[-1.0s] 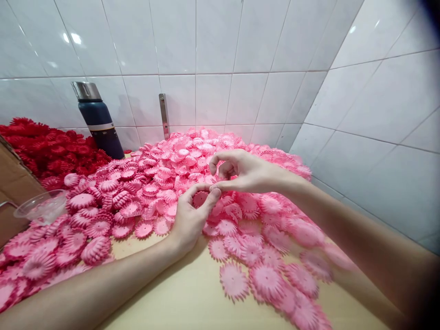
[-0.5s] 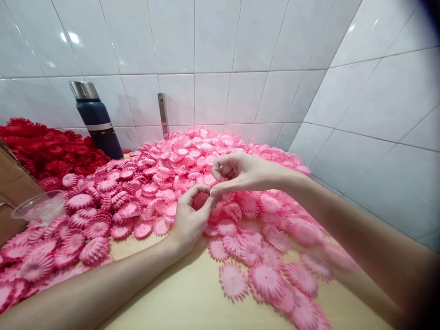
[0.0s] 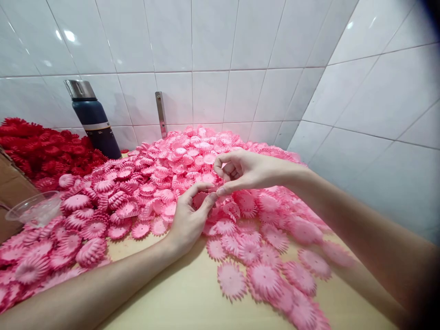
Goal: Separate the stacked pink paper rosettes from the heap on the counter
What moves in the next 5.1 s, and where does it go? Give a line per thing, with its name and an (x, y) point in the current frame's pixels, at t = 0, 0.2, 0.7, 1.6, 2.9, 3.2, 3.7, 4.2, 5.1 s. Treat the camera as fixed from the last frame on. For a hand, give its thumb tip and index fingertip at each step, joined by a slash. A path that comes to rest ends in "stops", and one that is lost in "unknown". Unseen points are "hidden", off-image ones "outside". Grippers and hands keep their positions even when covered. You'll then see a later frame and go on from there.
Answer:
stack of pink paper rosettes: (209, 192) (209, 189) (208, 188) (210, 189) (205, 187) (205, 185) (207, 182) (207, 184) (210, 187)
left hand: (218, 192)/(217, 191) (216, 190)/(213, 195) (213, 189)/(214, 188) (219, 191)/(216, 196) (211, 186)/(208, 191) (208, 186)/(206, 189) (210, 185)/(208, 188) (211, 186)/(207, 189) (217, 191)/(218, 190)
right hand: (219, 199)/(228, 181) (219, 191)/(236, 174) (218, 193)/(215, 182) (218, 190)/(223, 180) (231, 171)/(225, 166) (219, 180)/(219, 172) (213, 185)/(211, 179) (215, 183)/(241, 164) (207, 189)/(218, 178)

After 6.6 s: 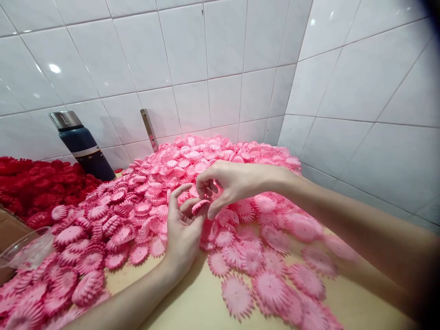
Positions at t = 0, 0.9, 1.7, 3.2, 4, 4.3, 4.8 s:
stack of pink paper rosettes: (199, 206) (196, 196) (199, 197) (202, 200) (200, 200) (199, 197) (199, 197)
left hand: (212, 206)/(190, 188) (199, 199)/(203, 197) (207, 202)/(207, 197) (215, 205)/(205, 198) (212, 204)/(208, 201) (202, 201)/(196, 200) (196, 198)/(197, 188)
right hand: (209, 216)/(207, 203) (197, 192)/(203, 186) (197, 195)/(203, 181) (206, 203)/(211, 186) (203, 202)/(223, 178) (209, 204)/(221, 186) (207, 200)/(209, 187)

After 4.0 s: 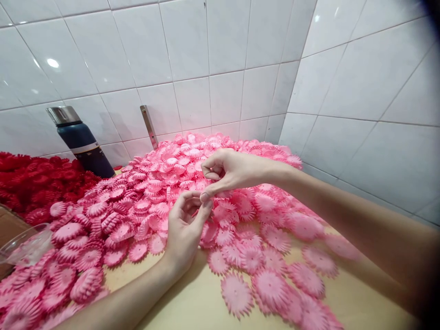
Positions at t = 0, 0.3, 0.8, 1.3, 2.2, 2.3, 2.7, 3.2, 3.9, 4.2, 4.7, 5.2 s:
stack of pink paper rosettes: (201, 198) (200, 195) (200, 194) (201, 202) (196, 199) (196, 200) (195, 203) (203, 201) (203, 203) (200, 203) (190, 204) (200, 198)
left hand: (212, 202)/(208, 199) (203, 199)/(197, 197) (197, 195)/(198, 186) (214, 205)/(209, 199) (198, 198)/(203, 202) (197, 197)/(200, 205) (189, 195)/(187, 202) (206, 201)/(202, 204) (209, 204)/(205, 216) (204, 204)/(203, 216) (190, 195)/(190, 207) (201, 208)/(201, 198)
right hand: (203, 200)/(224, 175) (209, 201)/(222, 183) (207, 197)/(210, 184) (202, 202)/(212, 188) (203, 202)/(223, 181) (204, 204)/(222, 184) (214, 220)/(217, 204) (207, 204)/(205, 192) (197, 208)/(217, 189) (198, 209)/(216, 188) (234, 244)/(231, 209) (206, 199)/(204, 188)

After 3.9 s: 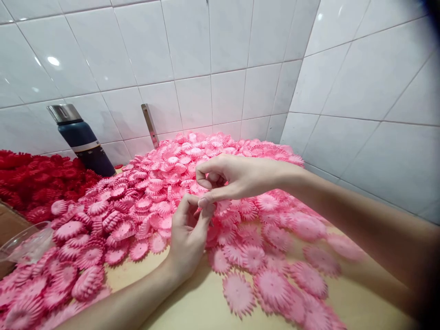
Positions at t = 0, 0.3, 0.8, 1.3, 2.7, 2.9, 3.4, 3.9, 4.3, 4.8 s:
stack of pink paper rosettes: (205, 202) (202, 202) (192, 203) (203, 197) (197, 198) (201, 197) (200, 197) (202, 198) (203, 204) (200, 201)
left hand: (211, 203)/(207, 215) (207, 203)/(205, 215) (192, 194)/(192, 206) (203, 207)/(203, 197) (194, 193)/(201, 198) (203, 197)/(206, 203) (210, 199)/(203, 200) (209, 202)/(212, 208) (216, 205)/(217, 208) (202, 201)/(203, 212)
right hand: (200, 207)/(220, 188) (201, 208)/(219, 187) (238, 244)/(234, 209) (208, 198)/(206, 187) (210, 206)/(198, 193) (208, 200)/(209, 197) (198, 198)/(207, 186) (201, 208)/(220, 186) (201, 210)/(220, 195) (209, 222)/(219, 200)

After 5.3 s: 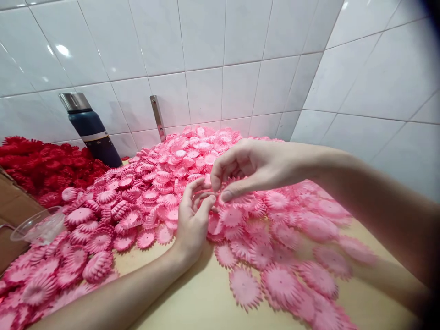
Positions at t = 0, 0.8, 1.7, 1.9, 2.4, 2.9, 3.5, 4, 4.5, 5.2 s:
left hand: (215, 193)/(209, 185) (219, 197)/(215, 191) (223, 197)/(223, 205) (212, 193)/(215, 203) (214, 194)/(206, 190) (229, 199)/(227, 202) (212, 194)/(208, 203) (215, 200)/(210, 192) (231, 200)/(227, 205) (212, 192)/(206, 199)
right hand: (227, 206)/(218, 199) (215, 191)/(215, 180) (221, 213)/(224, 191) (219, 207)/(224, 189) (233, 205)/(218, 193) (219, 204)/(221, 190) (223, 216)/(236, 189) (225, 191)/(224, 193) (216, 204)/(219, 192) (227, 171)/(230, 162)

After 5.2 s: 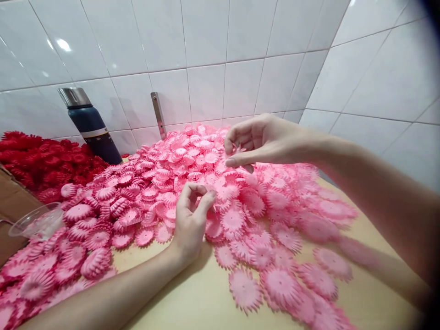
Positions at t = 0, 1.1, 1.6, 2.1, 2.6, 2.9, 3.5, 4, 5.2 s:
stack of pink paper rosettes: (208, 195) (214, 188) hidden hidden hidden hidden hidden hidden hidden
stack of pink paper rosettes: hidden hidden hidden hidden hidden hidden hidden (162, 192) (188, 176)
left hand: (212, 191)/(205, 198) (217, 196)/(218, 203) (231, 206)/(221, 199) (258, 257)/(252, 239) (254, 256)/(280, 248) (270, 268)/(284, 259) (277, 280)/(277, 261) (283, 300)/(277, 264) (197, 198)/(185, 176)
right hand: (227, 169)/(230, 160) (207, 185)/(215, 177) (224, 167)/(214, 157) (187, 193)/(167, 193) (156, 191)/(152, 185) (143, 185)/(140, 184) (165, 170)/(166, 162) (170, 190)/(163, 194) (196, 179)/(213, 174)

